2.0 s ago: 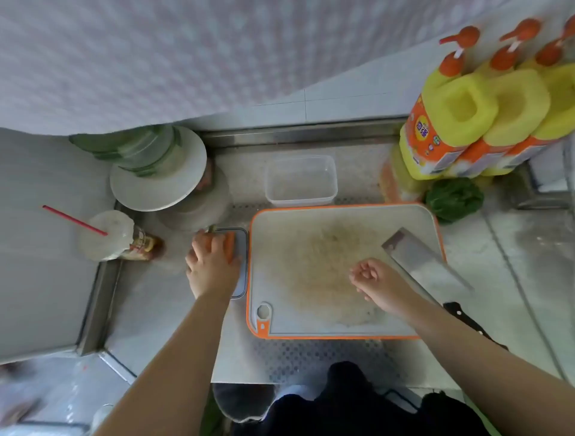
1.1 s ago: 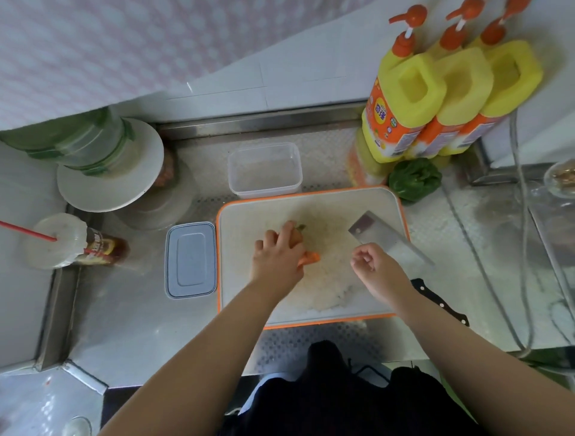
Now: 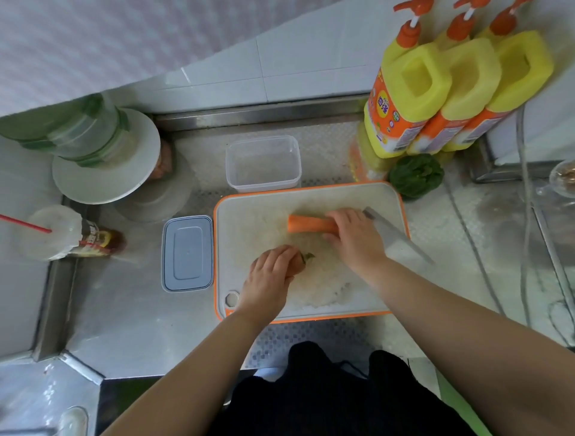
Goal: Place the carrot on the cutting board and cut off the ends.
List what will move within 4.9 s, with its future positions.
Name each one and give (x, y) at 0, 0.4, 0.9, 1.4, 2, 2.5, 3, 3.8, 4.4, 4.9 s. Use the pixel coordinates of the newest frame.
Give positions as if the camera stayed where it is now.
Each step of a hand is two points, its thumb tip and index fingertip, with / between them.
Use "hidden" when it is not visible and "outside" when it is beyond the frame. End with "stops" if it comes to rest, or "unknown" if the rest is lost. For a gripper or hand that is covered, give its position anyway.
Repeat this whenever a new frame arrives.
short thick carrot piece: (294, 263) (301, 266) (302, 267) (299, 266) (301, 264) (303, 265) (264, 255) (243, 242) stops
long tapered carrot piece: (316, 225) (313, 225) (313, 225) (313, 225) (313, 225) (313, 225) (313, 225) (313, 225) (317, 235) (309, 281)
cleaver with black handle: (397, 240) (393, 247) (401, 227) (312, 258) (305, 252) (305, 252) (335, 234) (382, 221) (385, 221) (323, 256)
carrot stem end: hidden hidden hidden hidden hidden (314, 244) (314, 244) (330, 237) (353, 219) (369, 207)
left hand: (288, 280)/(293, 249) (304, 285)/(297, 254) (300, 279)/(296, 276) (304, 268)/(300, 267) (306, 266)/(301, 264) (307, 267)/(302, 265) (270, 267)/(254, 247) (332, 239)/(332, 221) (315, 240)/(320, 227) (309, 289)/(306, 283)
right hand: (327, 236)/(330, 220) (396, 269)/(428, 261) (404, 258)/(414, 250) (334, 272)/(338, 275) (348, 281)/(341, 278) (339, 274)/(336, 273) (355, 263)/(357, 261) (391, 255)/(390, 258) (388, 256)/(393, 267) (346, 276)/(350, 281)

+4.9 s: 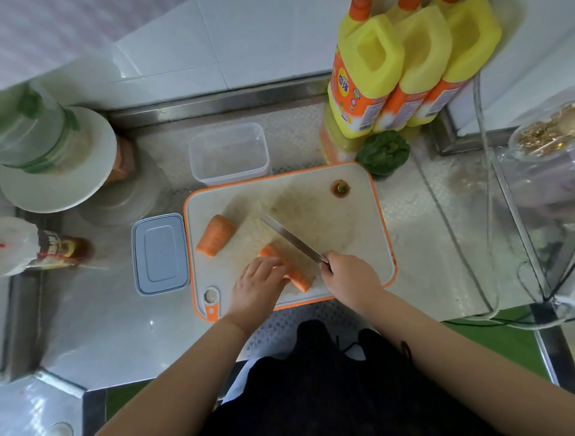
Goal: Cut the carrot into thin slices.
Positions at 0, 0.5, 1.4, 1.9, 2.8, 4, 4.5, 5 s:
long tapered carrot piece: (286, 268) (289, 255) stops
left hand: (287, 276)/(284, 270) (280, 264)/(287, 256) (288, 256)/(287, 252) stops
right hand: (323, 259)/(327, 264) (321, 265)/(328, 274) (331, 272)/(328, 274) (332, 268)/(328, 268) (336, 273)/(329, 267) (322, 264)/(326, 268) (328, 270)/(326, 269) (318, 265)/(317, 265)

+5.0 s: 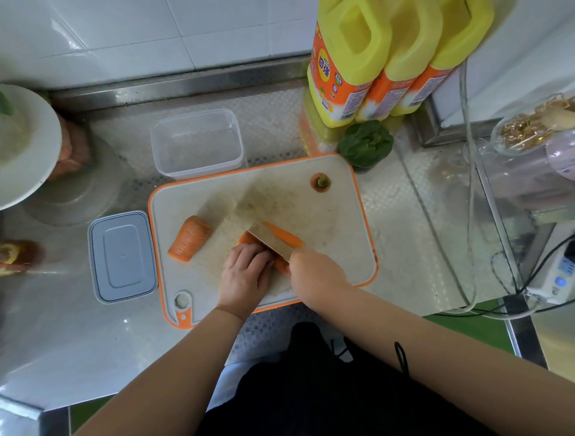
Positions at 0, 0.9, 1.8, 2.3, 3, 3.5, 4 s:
cleaver with black handle: (272, 243) (273, 242) (276, 252) (279, 254) (277, 252) (272, 248) (276, 249)
left hand: (266, 254)/(266, 253) (262, 256)/(268, 250) (276, 229)/(275, 229) (274, 245)/(264, 245) (272, 223)/(274, 226) (269, 266)/(268, 264) (267, 259)/(266, 256)
right hand: (297, 264)/(297, 264) (310, 273)/(305, 265) (309, 273)/(305, 256) (314, 275)/(307, 259) (316, 277)/(307, 258) (304, 265)/(306, 264) (304, 270)/(304, 269)

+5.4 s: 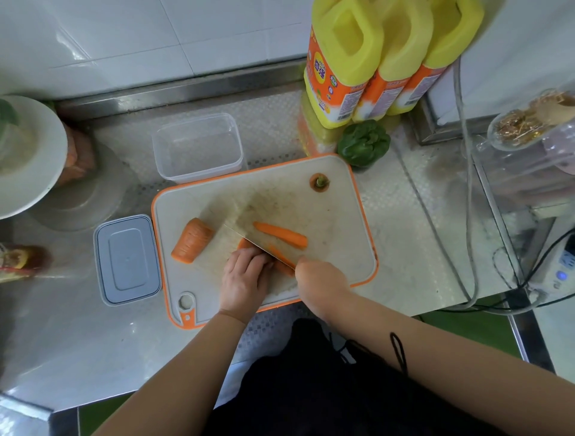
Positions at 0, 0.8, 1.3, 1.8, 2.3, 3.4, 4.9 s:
cleaver with black handle: (270, 247) (277, 264) (277, 261) (276, 259) (272, 248) (271, 251) (265, 248)
thin carrot slices: (282, 235) (298, 242) (297, 241) (295, 243) (281, 239) stops
left hand: (264, 257)/(264, 257) (291, 246)/(285, 245) (285, 244)/(281, 240) (291, 236)/(294, 231) (263, 270)/(257, 261) (263, 257)/(261, 256) (262, 257)/(261, 253)
right hand: (312, 273)/(305, 265) (311, 280)/(302, 263) (313, 281)/(304, 267) (310, 278)/(306, 266) (299, 264)/(305, 270) (311, 276)/(308, 273) (309, 274)/(301, 268)

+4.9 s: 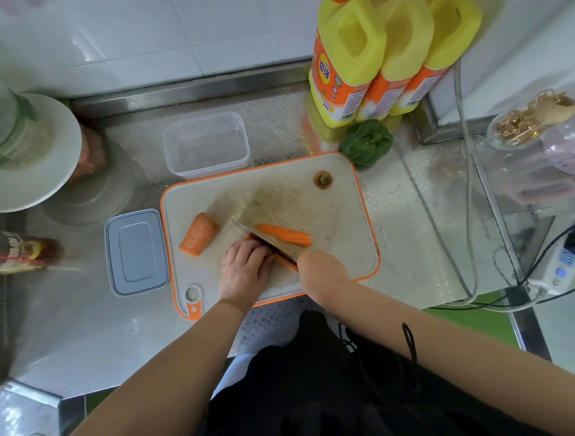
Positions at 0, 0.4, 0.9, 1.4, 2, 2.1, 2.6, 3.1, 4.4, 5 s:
cleaver with black handle: (270, 243) (276, 245) (289, 253) (286, 254) (283, 241) (279, 244) (275, 247) stops
thin carrot slices: (286, 235) (286, 235) (300, 241) (297, 242) (288, 236) stops
left hand: (267, 252)/(266, 248) (268, 251)/(265, 250) (289, 237)/(287, 234) (287, 236)/(284, 231) (261, 244)/(260, 241) (265, 260)/(264, 259) stops
right hand: (313, 269)/(305, 263) (319, 270)/(314, 265) (323, 273)/(321, 265) (330, 285)/(324, 272) (305, 254)/(317, 259) (301, 256)/(311, 259) (303, 264)/(312, 270) (308, 268)/(311, 270) (311, 269)/(314, 277) (308, 271)/(308, 268)

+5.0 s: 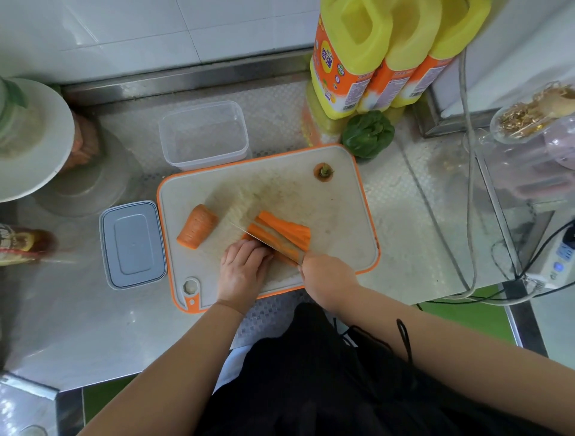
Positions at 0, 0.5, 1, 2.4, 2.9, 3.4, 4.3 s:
cleaver with black handle: (274, 240) (274, 245) (278, 245) (287, 253) (285, 250) (284, 250) (277, 247)
thin carrot slices: (287, 229) (287, 229) (287, 229) (299, 238) (305, 237) (301, 237) (287, 231)
left hand: (265, 251)/(263, 251) (260, 227)/(253, 214) (253, 225)/(256, 225) (285, 229)/(303, 229) (294, 233)/(299, 236) (297, 230)/(299, 225) (261, 249)/(259, 249)
right hand: (308, 265)/(307, 261) (312, 267)/(311, 263) (314, 265)/(313, 266) (310, 264)/(317, 267) stops

